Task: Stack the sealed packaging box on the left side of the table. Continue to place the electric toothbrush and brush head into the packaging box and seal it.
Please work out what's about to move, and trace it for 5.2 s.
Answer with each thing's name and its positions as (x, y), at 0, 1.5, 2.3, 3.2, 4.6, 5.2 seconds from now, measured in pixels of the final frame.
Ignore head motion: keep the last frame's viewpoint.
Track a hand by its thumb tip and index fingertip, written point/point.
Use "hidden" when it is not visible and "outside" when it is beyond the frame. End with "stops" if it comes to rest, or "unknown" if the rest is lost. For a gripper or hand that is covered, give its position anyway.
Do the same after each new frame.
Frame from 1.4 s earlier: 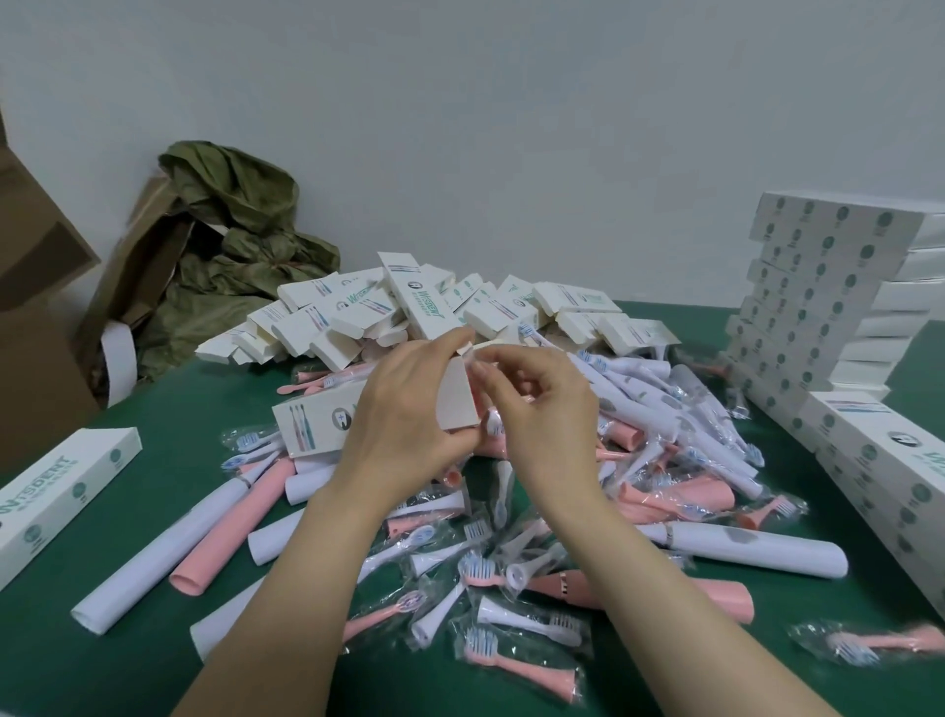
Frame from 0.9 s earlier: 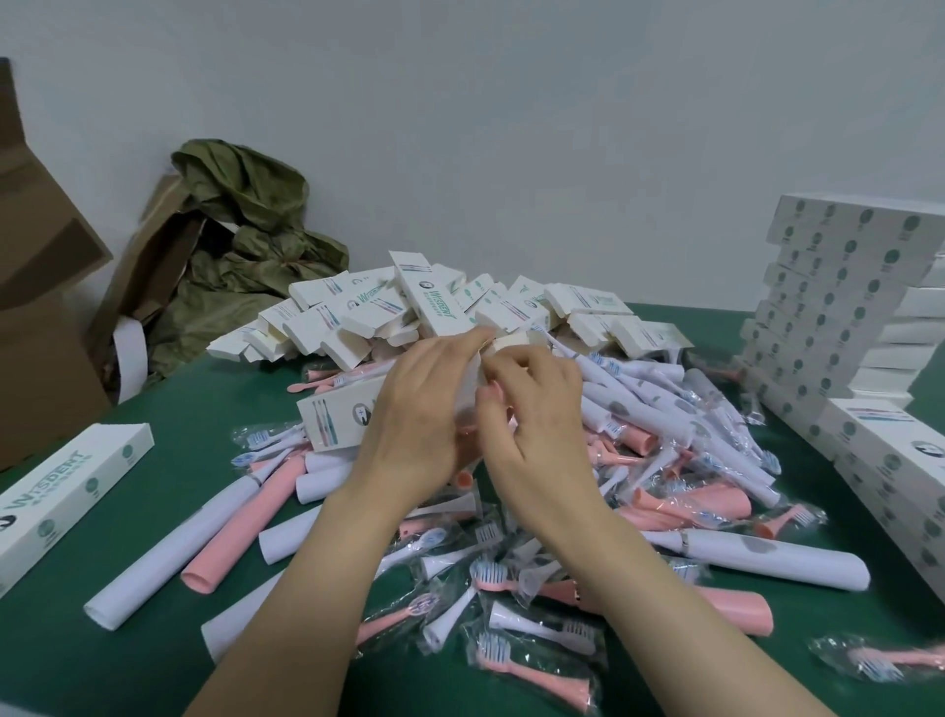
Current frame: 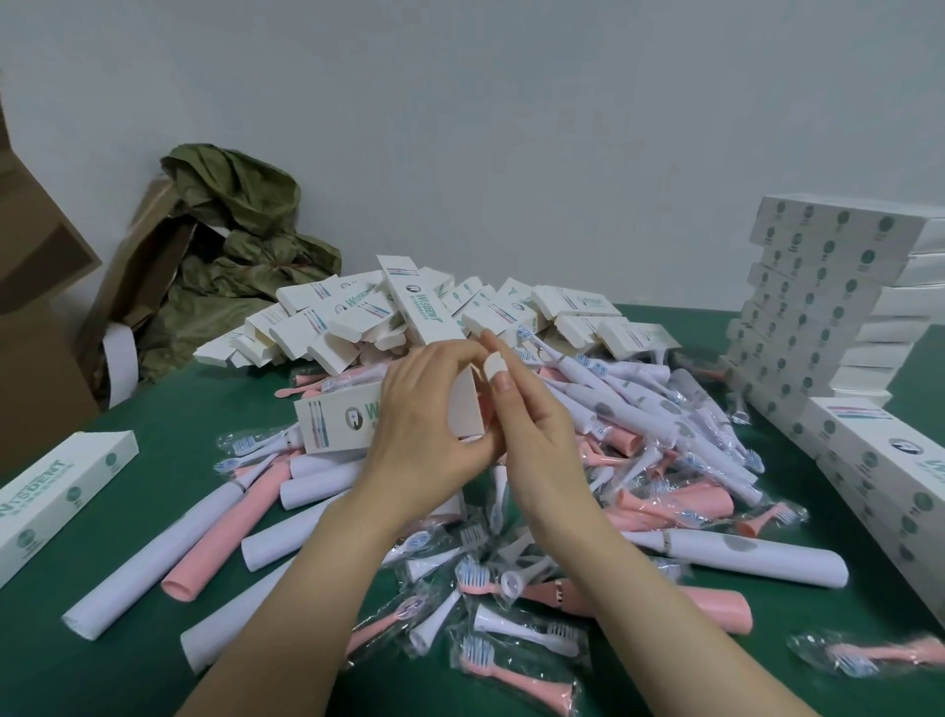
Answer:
white toothbrush packaging box: (387, 411) (440, 401) (478, 391) (45, 469) (124, 411) (155, 387)
white toothbrush packaging box: (52, 500) (52, 500) (52, 500) (52, 500) (158, 442) (187, 425)
left hand: (503, 410)/(488, 347) (502, 406)/(496, 349) (473, 422)/(470, 332) (110, 509)/(49, 472) (181, 447)/(135, 423) (224, 381)/(168, 372)
right hand: (487, 373)/(476, 326) (510, 392)/(522, 323) (557, 369)/(568, 326) (577, 404)/(576, 374) (534, 435)/(531, 413) (522, 435)/(516, 412)

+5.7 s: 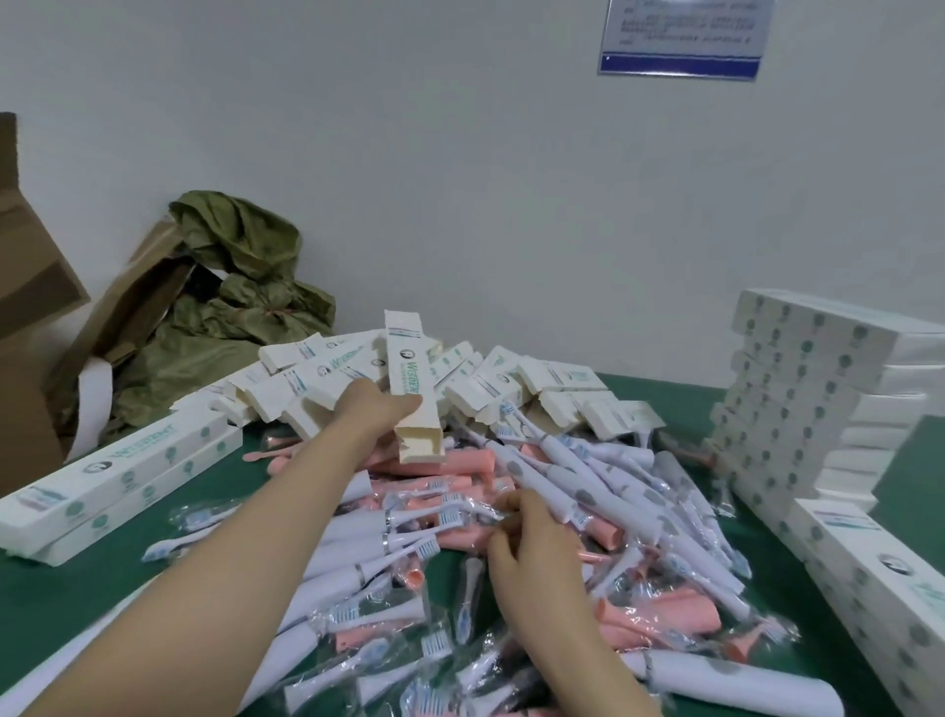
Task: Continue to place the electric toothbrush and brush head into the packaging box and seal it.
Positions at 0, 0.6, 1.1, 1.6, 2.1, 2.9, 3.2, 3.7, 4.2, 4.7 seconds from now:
white toothbrush packaging box: (412, 381) (568, 456) (598, 434) (586, 458) (616, 550) (608, 452) (605, 418) (514, 465) (486, 490) (449, 474)
left hand: (418, 397)/(409, 400) (468, 513)/(468, 387) (483, 477)/(475, 355) (405, 498)/(396, 414) (487, 360)/(511, 363) (613, 418)/(582, 329) (587, 406)/(586, 349) (578, 489)/(561, 408) (542, 489)/(546, 417) (539, 463)/(518, 390)
right hand: (497, 523)/(488, 506) (584, 432)/(551, 419) (599, 425)/(554, 410) (598, 423)/(554, 410) (539, 447)/(505, 434) (504, 481)/(516, 412) (558, 457)/(538, 371) (595, 426)/(582, 384) (563, 459)/(545, 395) (584, 435)/(567, 378)

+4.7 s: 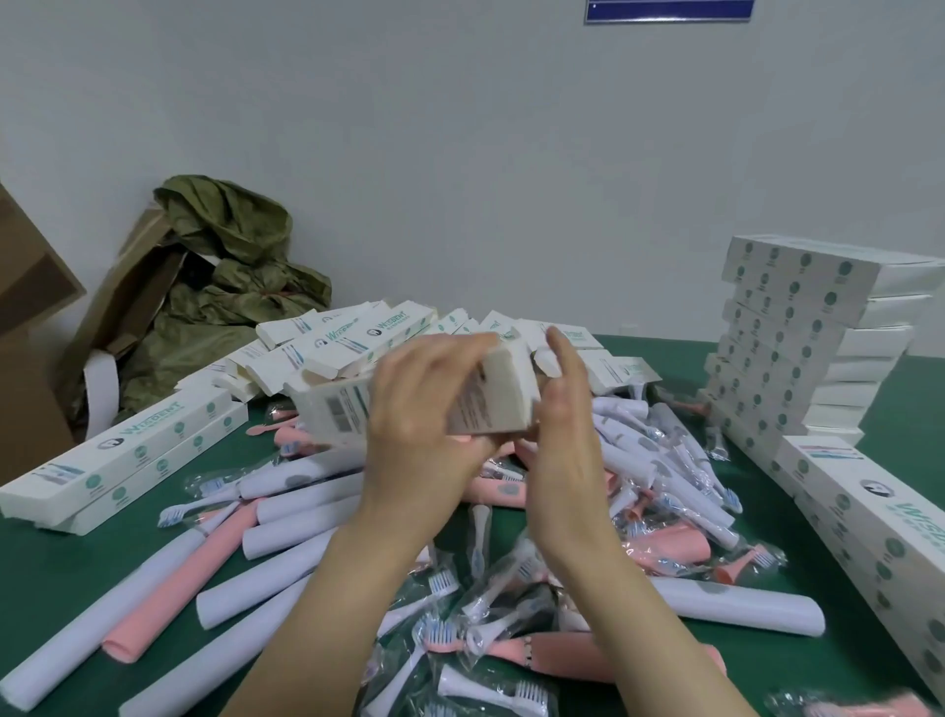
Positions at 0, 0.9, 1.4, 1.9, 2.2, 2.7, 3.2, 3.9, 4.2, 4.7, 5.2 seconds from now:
white toothbrush packaging box: (413, 399) (422, 416) (415, 420) (431, 413) (334, 417) (275, 458) (299, 456) (332, 420) (320, 454) (328, 462) (319, 450)
pink electric toothbrush: (499, 492) (499, 492) (499, 492) (499, 492) (499, 492) (514, 477) (577, 298) (413, 337) hidden hidden hidden
wrapped pink brush head: hidden hidden hidden hidden hidden hidden hidden hidden hidden (500, 423) (437, 393)
left hand: (516, 404)/(492, 335) (496, 444)/(486, 371) (500, 402)/(518, 387) (525, 430)/(513, 360) (434, 408)/(422, 355) (382, 435)/(377, 386) (415, 419)/(403, 375) (437, 370)/(414, 324) (443, 413)/(421, 356) (446, 444)/(435, 381) (432, 430)/(408, 372)
right hand: (553, 370)/(538, 320) (496, 411)/(530, 405) (544, 380)/(529, 419) (533, 378)/(512, 403) (526, 378)/(498, 399) (547, 468)/(541, 463) (557, 288)/(531, 313) (429, 321)/(439, 314) (509, 386)/(503, 398) (513, 405)/(503, 399) (475, 355)/(459, 355)

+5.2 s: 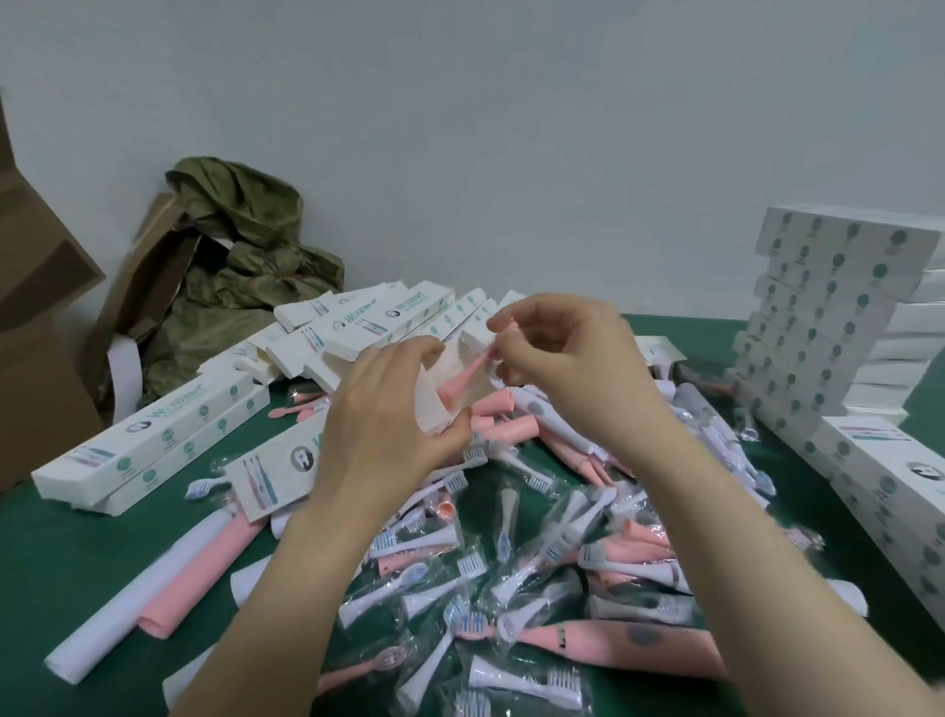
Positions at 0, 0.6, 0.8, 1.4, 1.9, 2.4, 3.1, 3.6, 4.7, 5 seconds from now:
white toothbrush packaging box: (347, 432) (334, 434) (336, 439) (322, 417) (314, 415) (330, 423) (355, 449) (355, 440) (362, 441) (352, 440)
pink electric toothbrush: hidden hidden hidden (386, 386) (363, 381) (393, 396) (431, 429) (436, 422) (445, 423) (444, 424)
wrapped pink brush head: (443, 509) (443, 509) (443, 509) (443, 509) (443, 509) (443, 509) (456, 510) (511, 353) (455, 386) (445, 362)
left hand: (459, 411)/(434, 353) (424, 386)/(404, 334) (424, 393)/(409, 339) (417, 374)/(369, 325) (400, 369)/(354, 322) (416, 379)/(396, 344) (449, 415)/(433, 371) (457, 427)/(435, 356) (463, 428)/(433, 350) (464, 415)/(420, 344)
right hand: (506, 335)/(489, 335) (418, 370)/(406, 352) (423, 387)/(400, 385) (477, 397)/(459, 397) (500, 403)/(492, 392) (612, 387)/(612, 389) (459, 497)/(436, 498) (504, 293)/(506, 283) (459, 376)/(457, 355) (455, 360)/(457, 337)

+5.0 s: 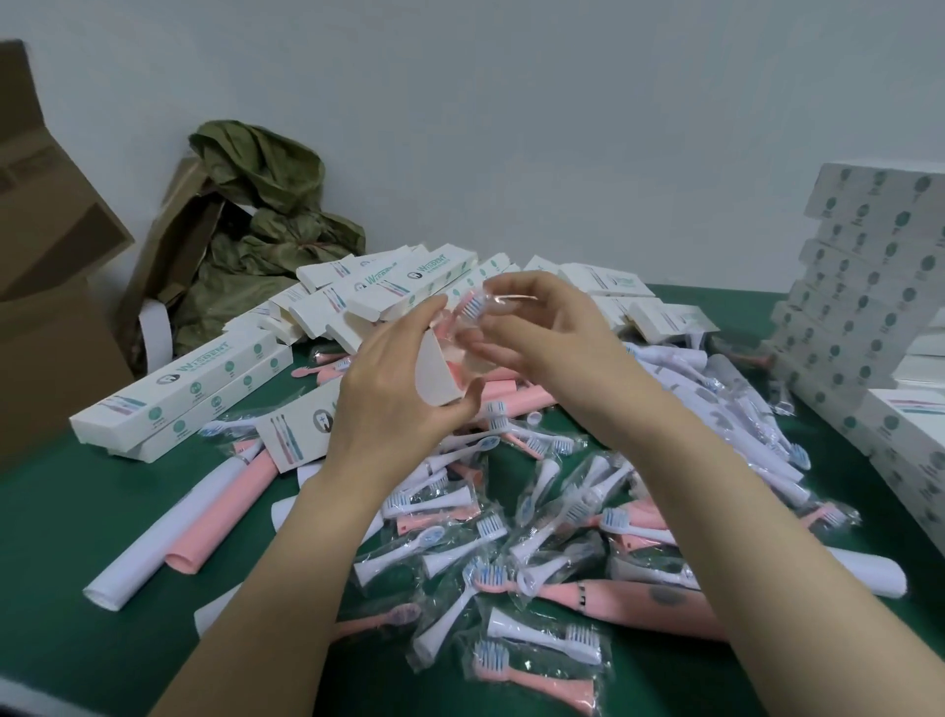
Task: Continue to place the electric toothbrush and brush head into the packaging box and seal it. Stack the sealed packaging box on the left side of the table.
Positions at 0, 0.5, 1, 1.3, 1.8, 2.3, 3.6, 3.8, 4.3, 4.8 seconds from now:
white toothbrush packaging box: (369, 396) (361, 399) (384, 392) (354, 397) (376, 386) (384, 388) (155, 353) (148, 344) (163, 357) (163, 357)
white toothbrush packaging box: (413, 281) (413, 281) (413, 281) (413, 281) (413, 281) (413, 281) (413, 281) (413, 281) (413, 281) (416, 228)
left hand: (482, 374)/(438, 301) (461, 381)/(435, 301) (482, 397)/(457, 311) (453, 360)/(432, 330) (472, 392)/(441, 318) (473, 368)/(451, 321) (238, 363)/(183, 349) (233, 355)/(186, 339) (284, 290)/(241, 278) (413, 258)/(351, 218)
right hand: (475, 315)/(477, 292) (467, 359)/(430, 346) (485, 322)/(489, 319) (457, 318)/(423, 312) (473, 328)/(463, 284) (478, 344)/(476, 294) (514, 434)/(504, 428) (500, 445)/(487, 439) (499, 443)/(484, 437) (509, 428)/(491, 425)

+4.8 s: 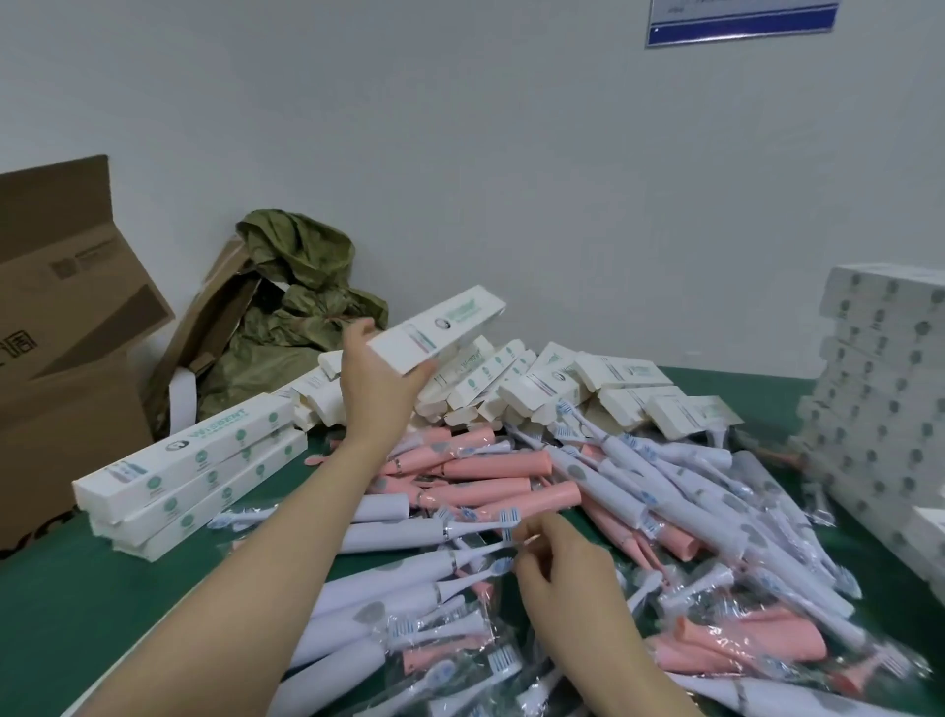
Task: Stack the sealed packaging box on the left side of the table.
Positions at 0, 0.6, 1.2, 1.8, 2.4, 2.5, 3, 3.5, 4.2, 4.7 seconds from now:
white toothbrush packaging box: (436, 328) (480, 411) (497, 457) (499, 479) (503, 421) (482, 420) (469, 475) (487, 475) (429, 451) (328, 516)
left hand: (431, 357)/(375, 319) (497, 458)/(492, 385) (585, 467)/(582, 429) (586, 491)/(582, 406) (511, 411)/(426, 344) (449, 413)/(383, 356) (547, 511)/(531, 409) (555, 467)/(578, 438) (505, 451)/(499, 366) (432, 456)/(418, 393)
right hand: (525, 543)/(506, 540) (551, 441)/(557, 358) (599, 413)/(567, 380) (606, 438)/(616, 373) (626, 429)/(610, 445) (583, 450)/(558, 479) (548, 458)/(569, 444) (589, 442)/(579, 475) (557, 388)/(530, 410) (400, 533)/(393, 501)

